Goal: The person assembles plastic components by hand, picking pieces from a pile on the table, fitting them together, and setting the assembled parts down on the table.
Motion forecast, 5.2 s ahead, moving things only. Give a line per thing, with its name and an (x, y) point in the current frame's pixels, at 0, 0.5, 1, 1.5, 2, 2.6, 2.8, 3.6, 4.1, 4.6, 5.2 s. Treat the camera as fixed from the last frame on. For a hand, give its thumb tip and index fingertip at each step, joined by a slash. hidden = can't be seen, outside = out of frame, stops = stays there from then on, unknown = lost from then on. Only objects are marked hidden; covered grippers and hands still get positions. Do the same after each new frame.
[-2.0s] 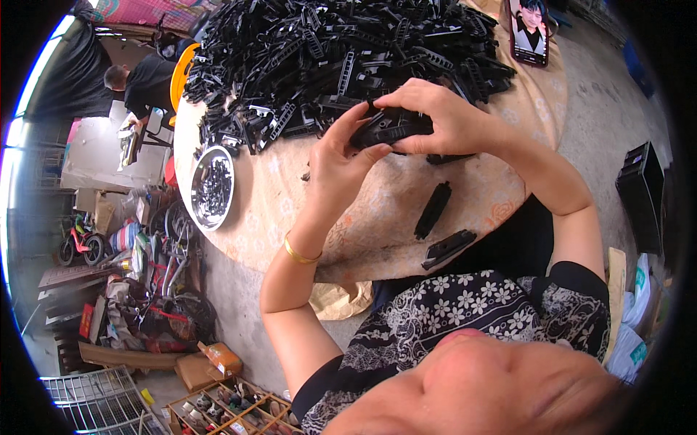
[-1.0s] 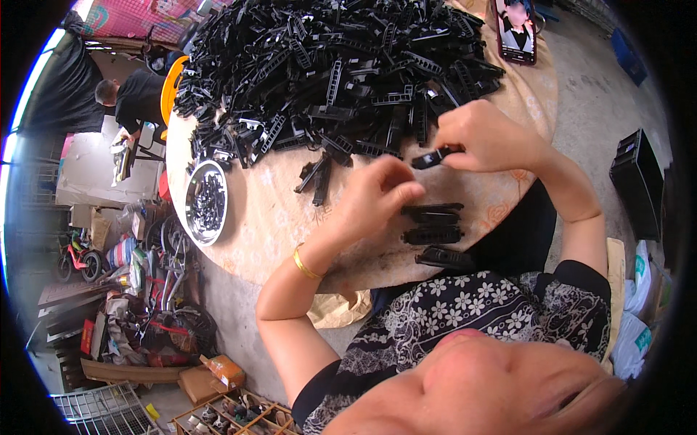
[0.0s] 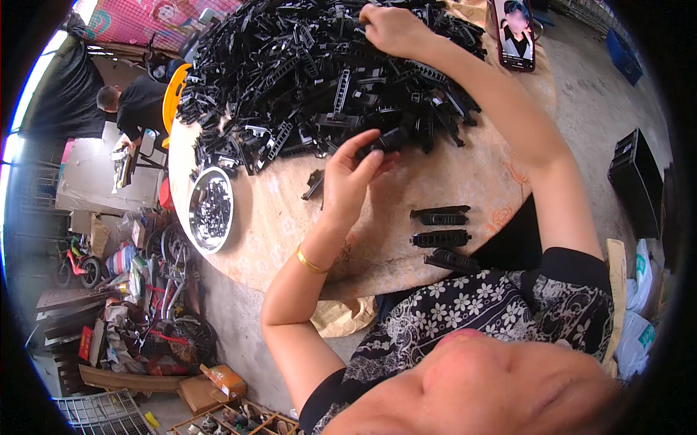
black plastic clip assembly: (440, 215) (440, 215) (440, 215) (440, 215) (440, 215) (440, 215) (440, 215) (440, 215) (441, 232) (441, 248) hidden
black plastic clip assembly: (440, 238) (440, 238) (440, 238) (440, 238) (440, 238) (440, 238) (440, 238) (440, 238) (440, 248) (441, 258) hidden
black plastic clip assembly: (451, 262) (451, 262) (451, 262) (451, 262) (451, 262) (451, 262) (451, 262) (451, 262) (451, 262) (442, 286) hidden
black plastic clip base: (384, 142) (371, 147) (384, 146) (423, 197) (434, 205) (434, 205) (434, 205) (434, 205) (437, 230) (439, 253) hidden
black plastic clip cover: (362, 26) (374, 137) (377, 139) (422, 192) (434, 201) (434, 201) (434, 201) (434, 201) hidden hidden hidden
black plastic clip base: hidden hidden hidden hidden (360, 148) (357, 134) (364, 129) (391, 157) (414, 187) (435, 216) hidden
left hand: (379, 152)/(377, 132) (370, 150)/(363, 127) (374, 163)/(367, 136) (422, 202)/(427, 182) (366, 170)/(369, 146) (359, 138)/(368, 132) (356, 142)/(371, 141) (378, 169)/(373, 145) (370, 168)/(358, 140) (440, 255)/(427, 194) (417, 259)/(419, 229)
right hand: (369, 23)/(365, 15) (380, 127)/(369, 129) (395, 163)/(383, 132) (373, 19)/(366, 17) (375, 16)/(369, 13) (396, 146)/(376, 130) (395, 150)/(376, 134) (404, 168)/(382, 137) (433, 141)/(420, 129) (451, 257)/(433, 206) (490, 267)/(481, 245)

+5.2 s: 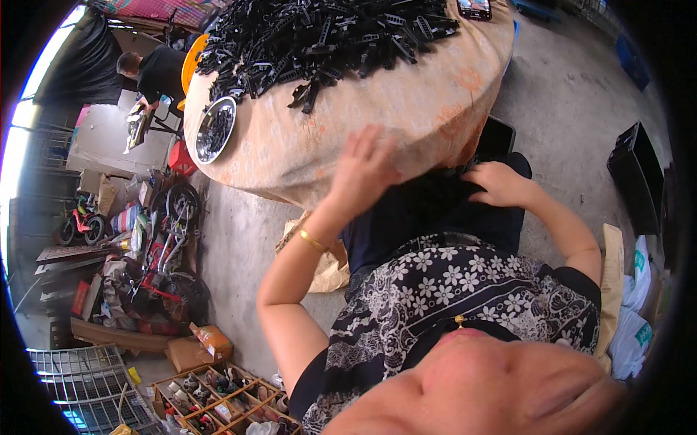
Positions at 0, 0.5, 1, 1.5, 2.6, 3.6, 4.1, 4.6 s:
left hand: (397, 173)/(395, 137) (353, 153)/(346, 127) (284, 5)/(284, 8) (238, 3)/(240, 14) outside outside/(308, 2) (344, 38)/(336, 26) (340, 47)/(324, 32)
right hand: (476, 199)/(466, 176) (472, 197)/(455, 179) (353, 3)/(351, 9) outside outside (313, 0)/(309, 2) outside (386, 12)/outside

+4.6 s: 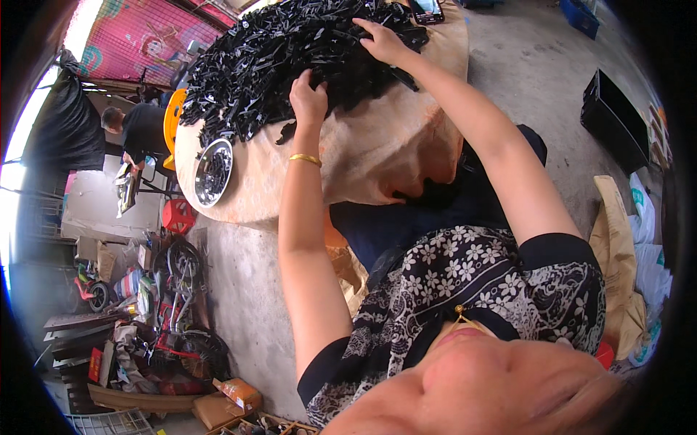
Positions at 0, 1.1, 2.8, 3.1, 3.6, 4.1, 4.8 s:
black plastic clip base: hidden (341, 89) (353, 91) (363, 79) (386, 103) stops
black plastic clip cover: hidden (361, 39) (346, 72) (361, 73) (385, 99) stops
black plastic clip base: hidden hidden hidden hidden hidden (391, 62) (373, 125)
left hand: (322, 80)/(304, 67) (331, 78)/(340, 72) (357, 96)/(356, 88) (364, 108)/(360, 84) (391, 139)/(390, 119) (419, 173)/(422, 165) (400, 271)/(403, 250)
right hand: (359, 38)/(351, 17) (358, 37)/(357, 33) (371, 88)/(367, 73) (381, 105)/(365, 84) (407, 75)/(401, 55) (401, 74)/(400, 62) (354, 64)/(353, 60)

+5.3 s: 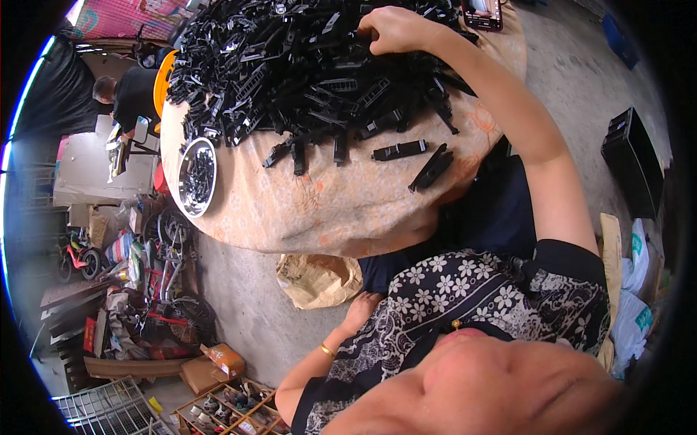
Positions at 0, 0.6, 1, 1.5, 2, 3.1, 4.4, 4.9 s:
black plastic clip base: (399, 150) (414, 149) (381, 123) (378, 130) (392, 122) (455, 182) stops
black plastic clip cover: (363, 36) (394, 75) (384, 105) (375, 109) (390, 114) (455, 177) stops
black plastic clip assembly: hidden hidden hidden hidden hidden (379, 101) (393, 114) (436, 175)
left hand: (379, 303)/(381, 298) (404, 160)/(411, 141) (370, 108)/(365, 83) (375, 118)/(362, 101) (392, 132)/(376, 108) (388, 123)/(361, 96) (385, 126)/(376, 99) (424, 141)/(429, 112)
right hand: (374, 44)/(366, 31) (410, 82)/(396, 58) (409, 122)/(397, 95) (406, 129)/(390, 107) (407, 131)/(398, 105) (396, 105)/(380, 71) (412, 132)/(404, 108) (458, 170)/(452, 152)

